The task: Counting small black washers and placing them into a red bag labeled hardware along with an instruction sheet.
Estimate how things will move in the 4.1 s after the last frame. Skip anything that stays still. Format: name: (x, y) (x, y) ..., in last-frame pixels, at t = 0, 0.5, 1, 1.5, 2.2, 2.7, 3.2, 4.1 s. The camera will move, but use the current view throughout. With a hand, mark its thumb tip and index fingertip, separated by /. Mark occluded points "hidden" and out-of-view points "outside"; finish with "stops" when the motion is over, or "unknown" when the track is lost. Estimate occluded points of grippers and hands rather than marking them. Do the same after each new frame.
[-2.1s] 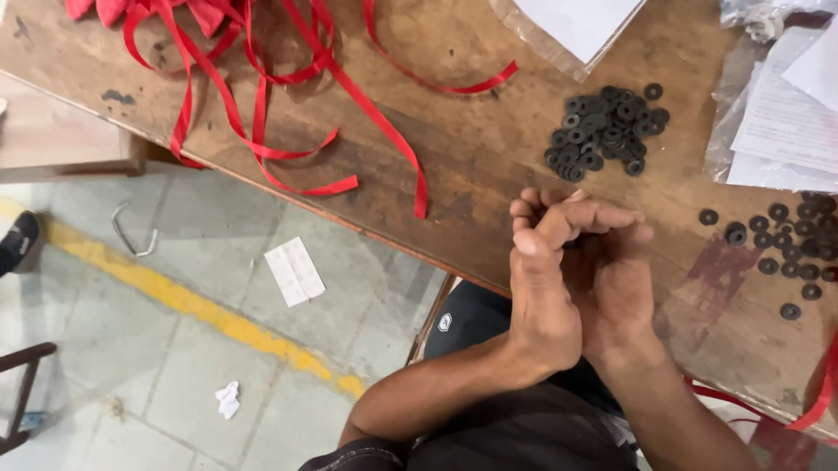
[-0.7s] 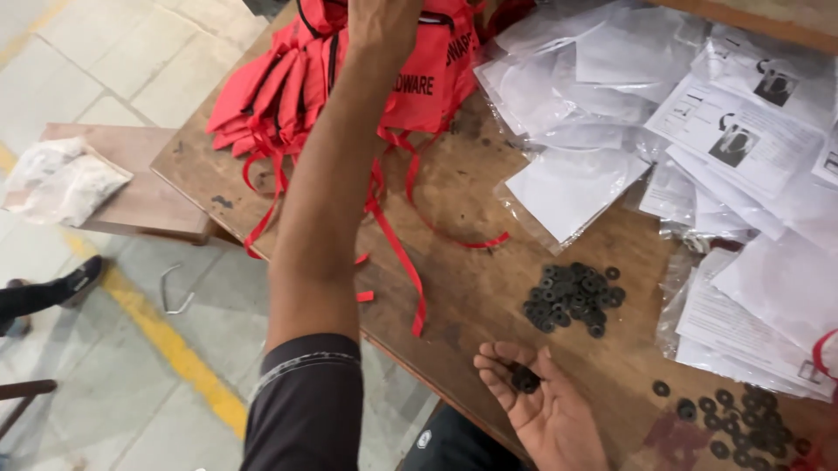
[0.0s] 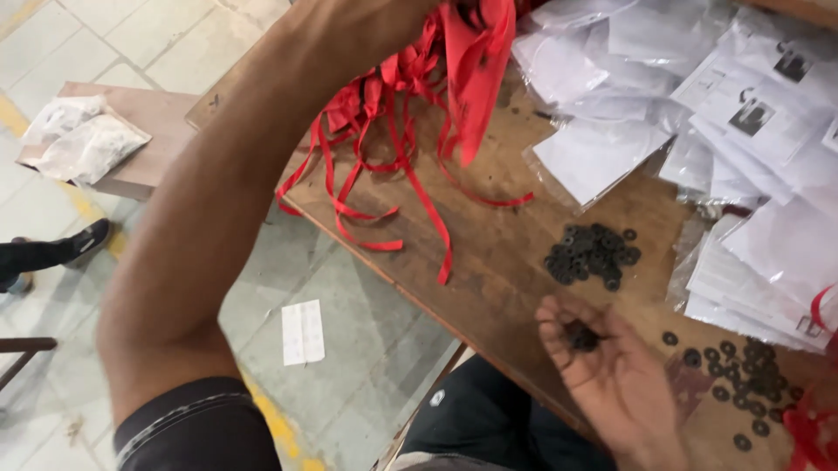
red hardware bag: hidden (509, 277) (548, 290) (573, 282) (548, 286) (529, 283) (512, 271) (512, 271)
bagged instruction sheet: hidden hidden hidden hidden hidden hidden outside (684, 369)
handful of black washers: (581, 338) (635, 366) (586, 332) hidden hidden hidden hidden hidden
right hand: (615, 309)/(563, 305) (679, 340)/(614, 323) (622, 300)/(574, 294) (638, 264)/(518, 247) (591, 333)/(568, 300) outside outside (692, 358)/(689, 313)

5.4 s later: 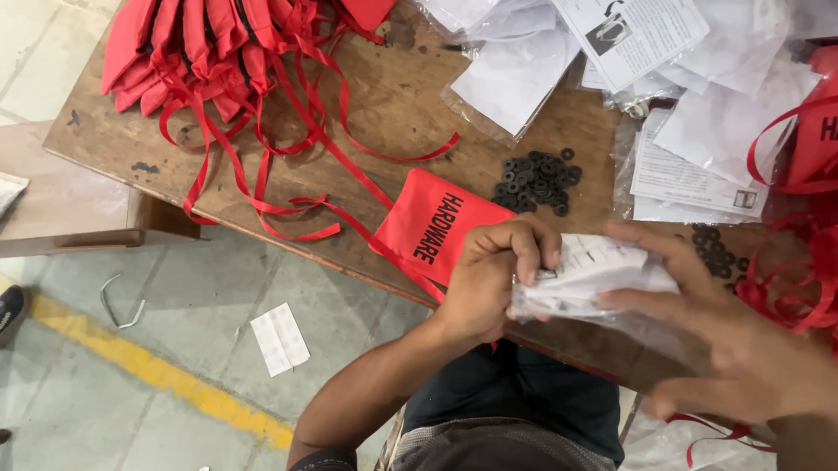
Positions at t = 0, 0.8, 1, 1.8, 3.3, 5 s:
red hardware bag: (443, 235) (466, 236) (462, 235) (458, 232) (461, 243) (475, 197)
bagged instruction sheet: (592, 277) (571, 298) (553, 282) (518, 280) hidden hidden
left hand: (538, 265)/(530, 279) (499, 265)/(489, 247) (494, 264)/(486, 255) (491, 255)/(489, 250) (495, 250)/(490, 201) (489, 297)/(486, 281)
right hand: (627, 375)/(601, 291) (570, 295)/(565, 271) (550, 275)/(552, 241) (515, 280)/(496, 243) (524, 283)/(540, 220) (552, 210)/(536, 200)

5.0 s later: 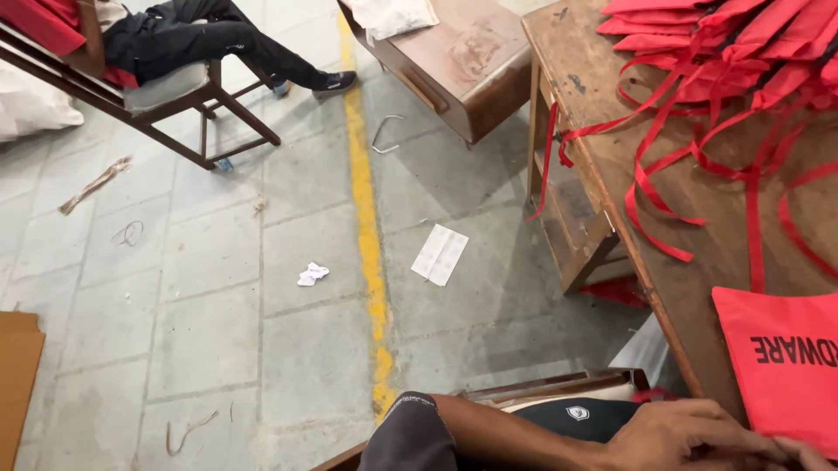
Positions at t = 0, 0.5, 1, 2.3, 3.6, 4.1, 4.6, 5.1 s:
red hardware bag: (783, 366) (787, 372) (778, 401) hidden hidden hidden hidden hidden
left hand: (736, 466)/(749, 451) (722, 439)/(738, 442) (719, 464)/(711, 435) outside outside outside outside outside

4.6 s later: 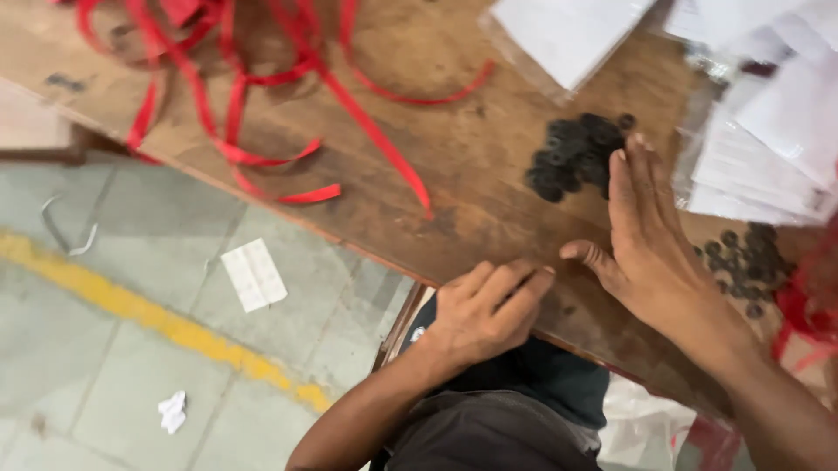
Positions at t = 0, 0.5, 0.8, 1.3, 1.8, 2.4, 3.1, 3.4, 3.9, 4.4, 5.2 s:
small black washer: hidden hidden hidden hidden hidden (539, 252) (524, 246) (528, 247) (519, 241) (510, 237) (506, 228)
left hand: (528, 289)/(547, 270) (530, 292)/(545, 277) (528, 289)/(542, 270) (476, 250)/(494, 206) (470, 250)/(520, 223) (447, 248)/(513, 219) (443, 245)/(521, 226) (440, 242)/(522, 229) (436, 242)/(517, 223) (427, 248)/(506, 219) (406, 244)/(501, 210)
right hand: (563, 251)/(620, 156) (512, 237)/(563, 145) (547, 263)/(592, 182) (558, 215)/(559, 190) (547, 287)/(538, 262) (555, 249)/(556, 238) (591, 231)/(593, 212) (560, 248)/(550, 229) (575, 199)/(574, 186) (537, 186)/(542, 166) (598, 237)/(600, 219)

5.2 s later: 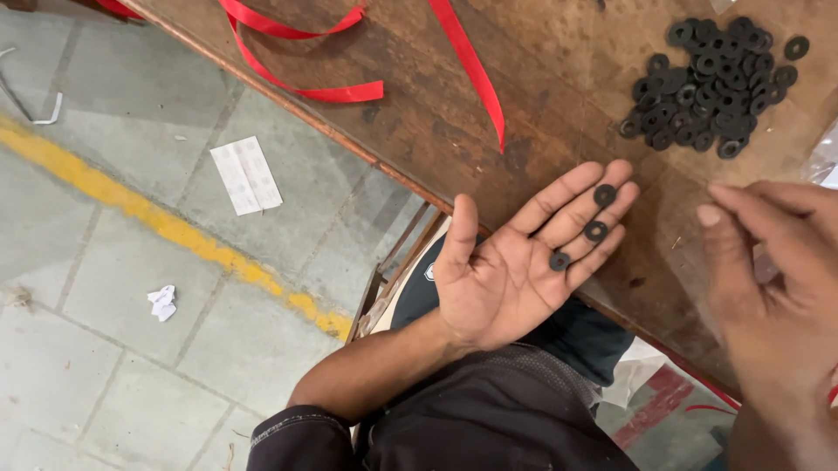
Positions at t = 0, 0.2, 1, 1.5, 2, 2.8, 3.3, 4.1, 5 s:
small black washer: hidden hidden (575, 244) (547, 230) (547, 231) (547, 230) (546, 230) (550, 235) (548, 238)
small black washer: hidden hidden hidden hidden hidden (648, 154) (586, 224) (573, 206) (570, 205)
right hand: (706, 226)/(715, 204) (710, 185)/(717, 168) (592, 247)/(593, 224) (692, 219)/(707, 198) (649, 153)/(670, 136) (653, 163)/(671, 146) (604, 226)/(610, 204) (714, 180)/(725, 162) (641, 242)/(646, 230)

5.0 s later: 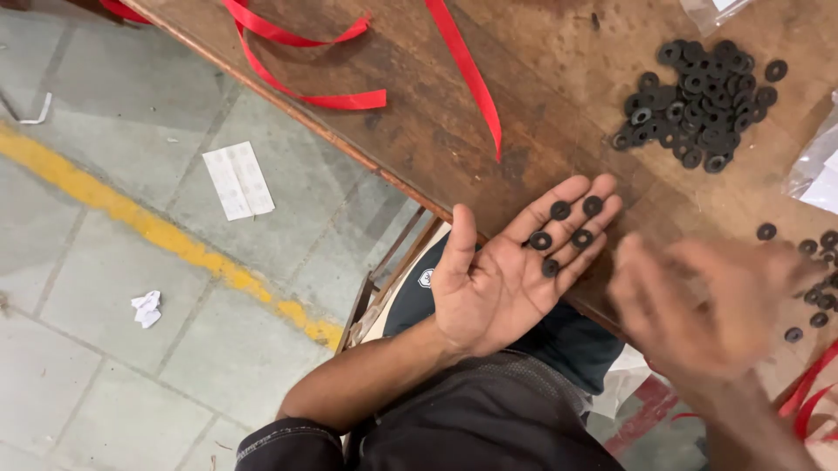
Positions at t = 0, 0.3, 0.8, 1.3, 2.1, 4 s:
left hand: (456, 199)/(584, 177) (457, 197)/(583, 173) (456, 199)/(581, 176) (457, 200)/(581, 177) (535, 224)/(612, 226) unknown
right hand: (627, 247)/(632, 234) (632, 288)/(635, 269) (627, 274)/(588, 245) (613, 274)/(562, 218) (687, 231)/(644, 189) (768, 204)/(693, 187)

